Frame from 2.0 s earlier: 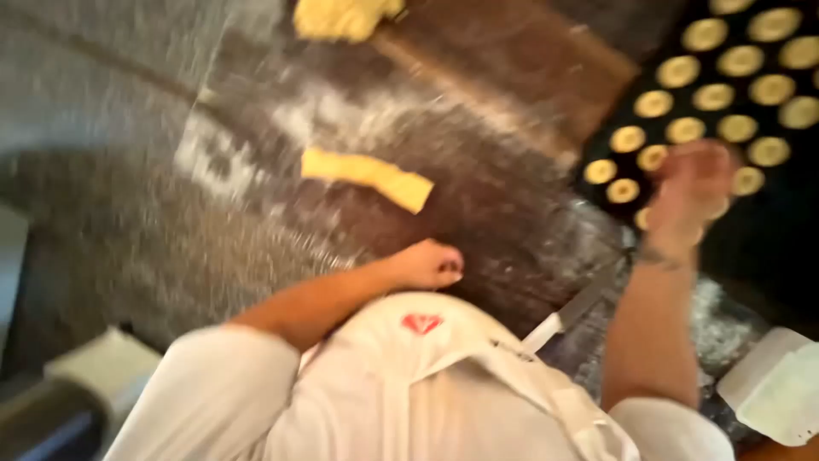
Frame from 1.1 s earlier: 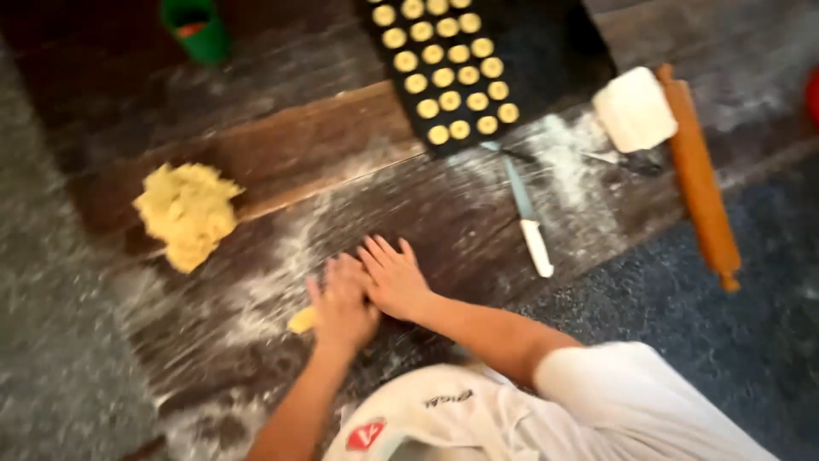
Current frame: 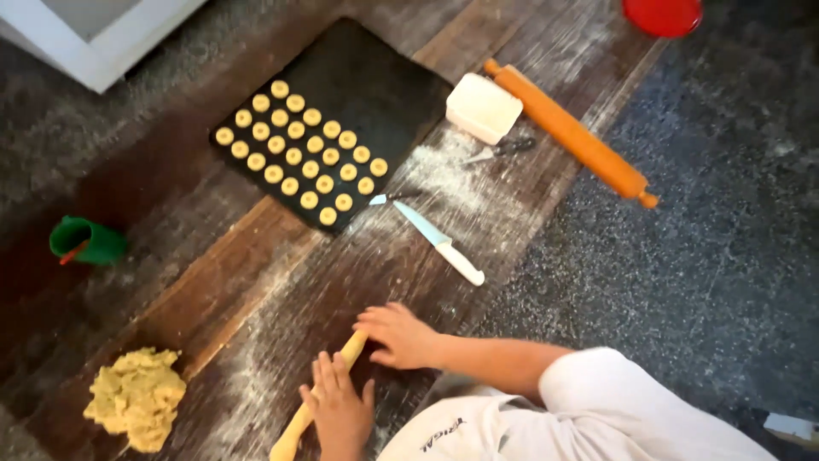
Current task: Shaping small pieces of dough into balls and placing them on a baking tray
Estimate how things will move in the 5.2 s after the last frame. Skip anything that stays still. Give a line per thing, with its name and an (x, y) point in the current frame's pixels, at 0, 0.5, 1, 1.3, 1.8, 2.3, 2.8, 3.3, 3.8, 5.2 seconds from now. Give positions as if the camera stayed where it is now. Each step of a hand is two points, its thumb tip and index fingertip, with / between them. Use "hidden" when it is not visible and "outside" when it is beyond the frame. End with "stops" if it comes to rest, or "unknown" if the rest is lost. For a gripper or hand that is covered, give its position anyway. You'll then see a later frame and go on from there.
white-handled knife: (439, 242) (438, 238) (412, 333) (378, 333) (362, 341) (354, 357) (350, 368) (340, 382) (343, 406) (421, 253)
dough log: (320, 391) (322, 392) (326, 382) (323, 375) (327, 377) (321, 391) (318, 391) (307, 402) (314, 435) hidden
left hand: (369, 382)/(332, 356) (369, 334)/(354, 335) (358, 363)/(330, 363) (353, 355)/(332, 360) (358, 356)/(334, 354) (349, 376)/(324, 377) (338, 399)/(311, 401) (321, 427)/(300, 429) (328, 445)/(295, 452) (300, 456)/(286, 457)
right hand: (375, 357)/(357, 326) (462, 273)/(460, 252) (448, 355)/(442, 337) (411, 358)/(417, 348) (397, 368)/(403, 361) (389, 383)/(395, 376) (386, 397)/(390, 378) (372, 412)/(385, 402) (371, 420)/(372, 406) (371, 294)/(354, 291)

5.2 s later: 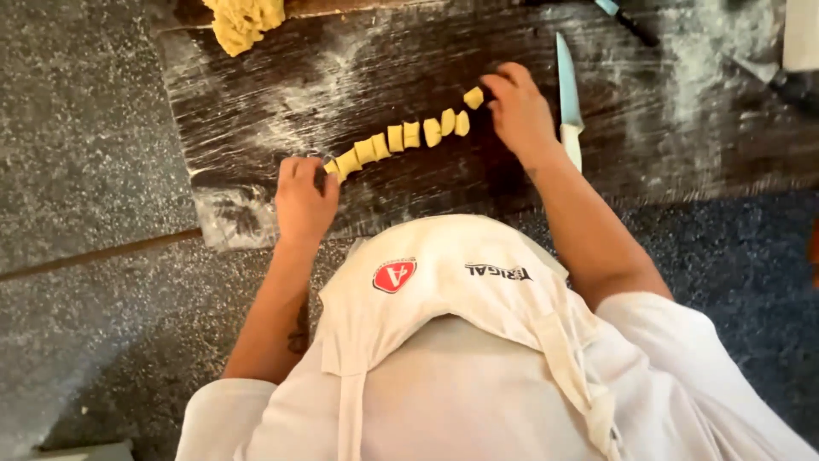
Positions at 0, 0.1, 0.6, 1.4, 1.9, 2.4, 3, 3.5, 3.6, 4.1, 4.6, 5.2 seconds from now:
dough ball: (462, 123) (462, 127) (491, 114) (427, 163) (468, 139) hidden hidden hidden hidden hidden hidden (364, 237)
small dough piece: hidden hidden hidden (413, 153) (375, 98) (325, 102) stops
left hand: (332, 174)/(321, 165) (348, 173)/(338, 165) (353, 193)/(346, 188) (425, 157)/(425, 149) (380, 100)/(382, 95) (394, 93)/(434, 77) (357, 133)/(445, 117) (318, 201)/(410, 183) (320, 171)/(408, 152) (372, 97)/(441, 79) (326, 234)/(392, 115) (353, 140)/(449, 146)
right hand: (495, 105)/(485, 86) (471, 121)/(465, 101) (491, 125)/(494, 111) (415, 168)/(418, 144) (478, 133)/(474, 126) (462, 154)/(445, 147) (284, 256)/(295, 150) (248, 311)/(289, 155) (228, 332)/(224, 211) (268, 316)/(289, 176) (290, 343)/(282, 224) (365, 249)/(391, 201)

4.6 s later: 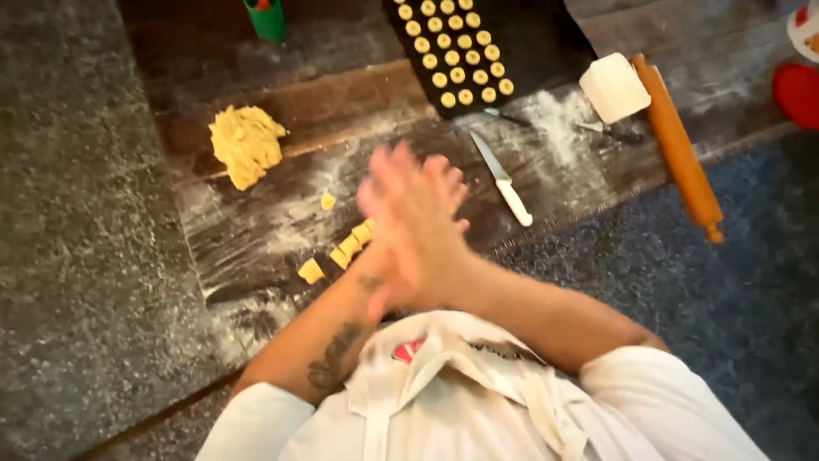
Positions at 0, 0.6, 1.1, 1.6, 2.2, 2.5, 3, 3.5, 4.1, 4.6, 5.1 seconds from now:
dough ball: hidden (425, 228) (434, 220) (407, 235) hidden hidden hidden hidden hidden hidden (417, 248)
tiny dough scrap: hidden hidden hidden (463, 201) (445, 193) stops
left hand: (390, 244)/(415, 155) (390, 181)/(453, 170) (433, 213)/(438, 205) (424, 227)/(417, 226) (377, 190)/(423, 181) (386, 199)/(431, 183) (402, 193)/(454, 175) (405, 191)/(447, 182) (370, 197)/(421, 176) (404, 207)/(461, 200) (372, 196)/(438, 181)
right hand: (385, 337)/(372, 220) (421, 248)/(429, 209) (437, 224)/(444, 212) (464, 206)/(463, 194) (412, 313)/(384, 197) (406, 308)/(402, 188) (408, 298)/(407, 219) (392, 303)/(395, 191) (387, 326)/(374, 212) (425, 239)/(433, 161) (430, 319)/(420, 251)

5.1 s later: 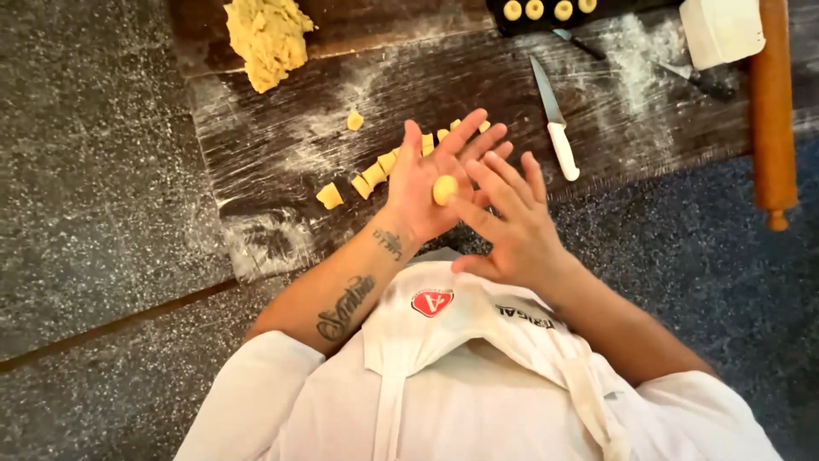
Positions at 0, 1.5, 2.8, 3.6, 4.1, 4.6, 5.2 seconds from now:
dough ball: (445, 190) (452, 199) (458, 199) (630, 11) outside stops
dough ball: (456, 124) (456, 124) (456, 124) (456, 124) (456, 124) (456, 124) (477, 126)
left hand: (403, 122)/(481, 113) (416, 129)/(502, 126) (422, 138)/(500, 139) (420, 143)/(455, 142) (419, 168)/(443, 165) (416, 199)/(418, 195) (342, 223)/(348, 218)
right hand: (449, 273)/(449, 197) (451, 275)/(459, 195) (474, 201)/(482, 176) (619, 18)/(628, 13) outside (483, 132)/(476, 122) (481, 132)/(481, 125)

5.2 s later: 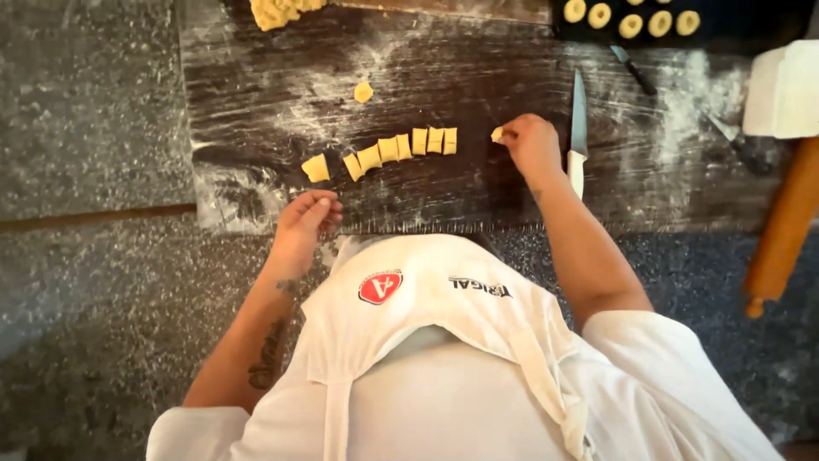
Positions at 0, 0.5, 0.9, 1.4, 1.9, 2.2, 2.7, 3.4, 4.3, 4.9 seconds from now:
dough ball: (498, 134) (482, 211) hidden hidden hidden hidden hidden outside (744, 384) (717, 336)
left hand: (328, 201)/(336, 196) (489, 141)/(518, 161) (601, 227)/(647, 237) (678, 353)/(712, 363) (742, 365)/(767, 378) (780, 316)/(803, 343) (784, 289)/(811, 322) (728, 322)/(762, 338) (680, 261)/(746, 286) (666, 230)/(745, 260)
right hand: (501, 138)/(503, 131) (473, 215)/(494, 184) (551, 380)/(655, 273) outside/(729, 443) outside/(801, 426) (648, 421)/(810, 383) (733, 455)/outside (689, 454)/outside (690, 387)/(767, 333) (656, 386)/(690, 317)

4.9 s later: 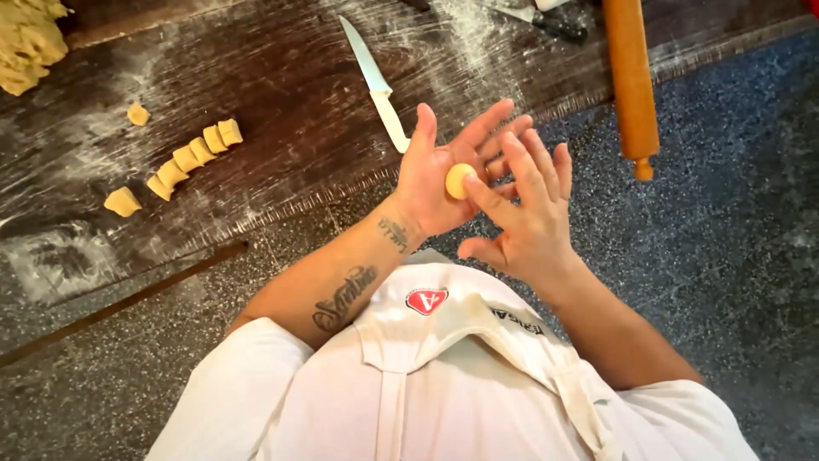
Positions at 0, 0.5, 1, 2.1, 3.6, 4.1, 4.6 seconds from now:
dough ball: (461, 181) (425, 164) (422, 115) outside outside stops
left hand: (415, 108)/(508, 105) (390, 102)/(471, 100) (384, 75)/(443, 74) (348, 177)/(358, 172) (527, 143)/(570, 127) (591, 149)/(632, 138) (572, 178)/(614, 136)
right hand: (455, 262)/(464, 180) (417, 240)/(429, 167) (432, 136)/(430, 110) outside (546, 266)/(564, 129) (645, 293)/(669, 143) (599, 300)/(623, 142)

